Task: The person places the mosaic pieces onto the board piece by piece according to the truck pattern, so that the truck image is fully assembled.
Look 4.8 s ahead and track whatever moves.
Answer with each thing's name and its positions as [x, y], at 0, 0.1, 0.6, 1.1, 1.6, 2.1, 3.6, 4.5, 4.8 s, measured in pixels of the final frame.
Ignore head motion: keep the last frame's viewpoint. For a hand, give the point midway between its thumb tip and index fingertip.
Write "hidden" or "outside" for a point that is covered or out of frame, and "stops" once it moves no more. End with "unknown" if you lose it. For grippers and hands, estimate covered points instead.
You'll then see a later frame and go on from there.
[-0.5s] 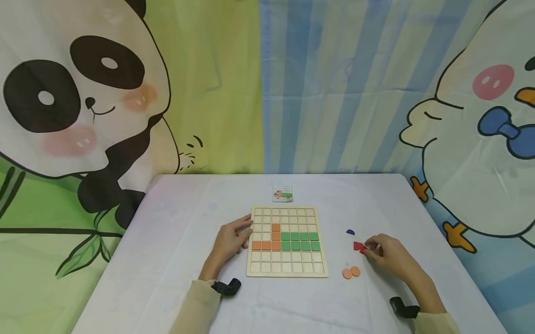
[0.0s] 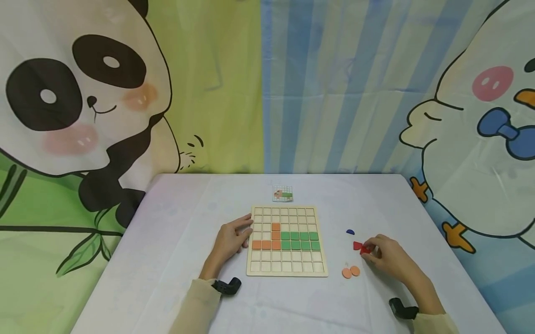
red quarter-circle piece: [365, 250] [365, 250] [363, 255] [363, 257] [362, 255] [360, 256] [337, 240] [303, 230] [292, 228]
right hand: [362, 256] [362, 257] [361, 259] [365, 261] [362, 263] [358, 262] [340, 245] [304, 235] [294, 233]

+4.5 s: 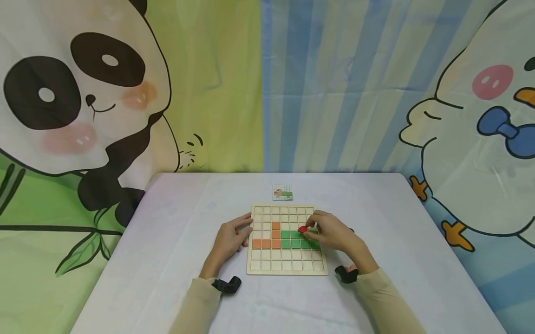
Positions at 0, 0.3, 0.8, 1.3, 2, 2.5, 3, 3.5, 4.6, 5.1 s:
red quarter-circle piece: [303, 229] [292, 227] [279, 227] [270, 225] stops
right hand: [304, 234] [293, 232] [280, 230] [271, 228] [268, 228] [268, 227] [277, 230] [307, 235] [353, 248] [350, 248]

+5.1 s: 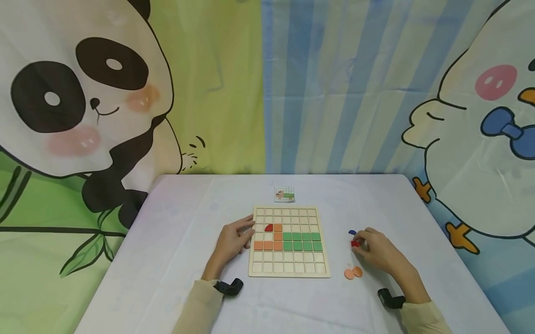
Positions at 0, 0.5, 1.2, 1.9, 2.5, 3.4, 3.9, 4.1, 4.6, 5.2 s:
red quarter-circle piece: [355, 244] [354, 244] [350, 245] [349, 245] [345, 243] [315, 236] [293, 237] [287, 238] [274, 237] [263, 236]
right hand: [352, 250] [351, 250] [350, 251] [349, 252] [345, 248] [313, 239] [291, 241] [285, 241] [272, 239] [262, 239]

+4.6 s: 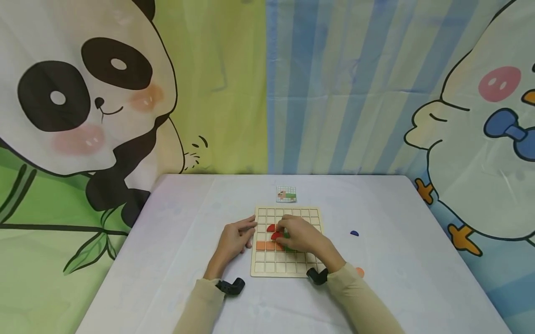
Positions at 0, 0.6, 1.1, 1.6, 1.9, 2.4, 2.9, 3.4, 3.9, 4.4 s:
red quarter-circle piece: [276, 237] [265, 236] stops
right hand: [274, 239] [263, 238] [260, 239] [263, 236] [276, 238] [308, 234] [337, 235] [352, 238] stops

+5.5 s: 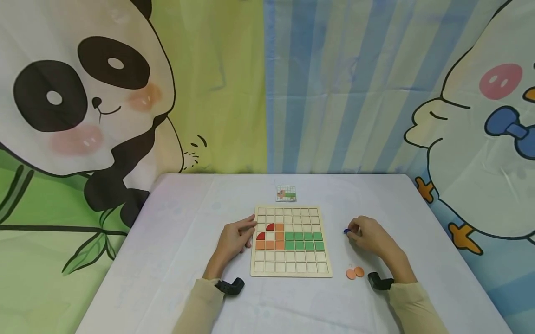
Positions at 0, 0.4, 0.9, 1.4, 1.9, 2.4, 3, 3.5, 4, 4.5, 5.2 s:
blue semicircle piece: [347, 231] [335, 229] [311, 232] [294, 233] [283, 235] [274, 235] [270, 235] stops
right hand: [347, 236] [334, 234] [311, 235] [292, 238] [281, 239] [272, 239] [268, 237] [268, 239] [274, 237] [295, 241] [327, 250]

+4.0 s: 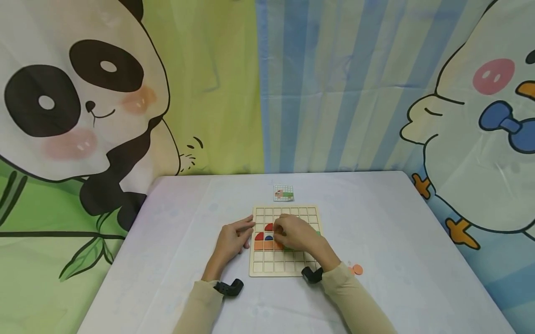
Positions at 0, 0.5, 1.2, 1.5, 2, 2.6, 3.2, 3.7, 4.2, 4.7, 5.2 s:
orange round piece: [358, 269] [358, 269] [358, 269] [358, 269] [358, 269] [358, 270] [357, 268] [353, 264] [339, 261] [322, 257] [312, 254]
right hand: [272, 237] [293, 240] [325, 249] [341, 259] [354, 273] [356, 276] [356, 275] [351, 270] [336, 265] [319, 260] [310, 258]

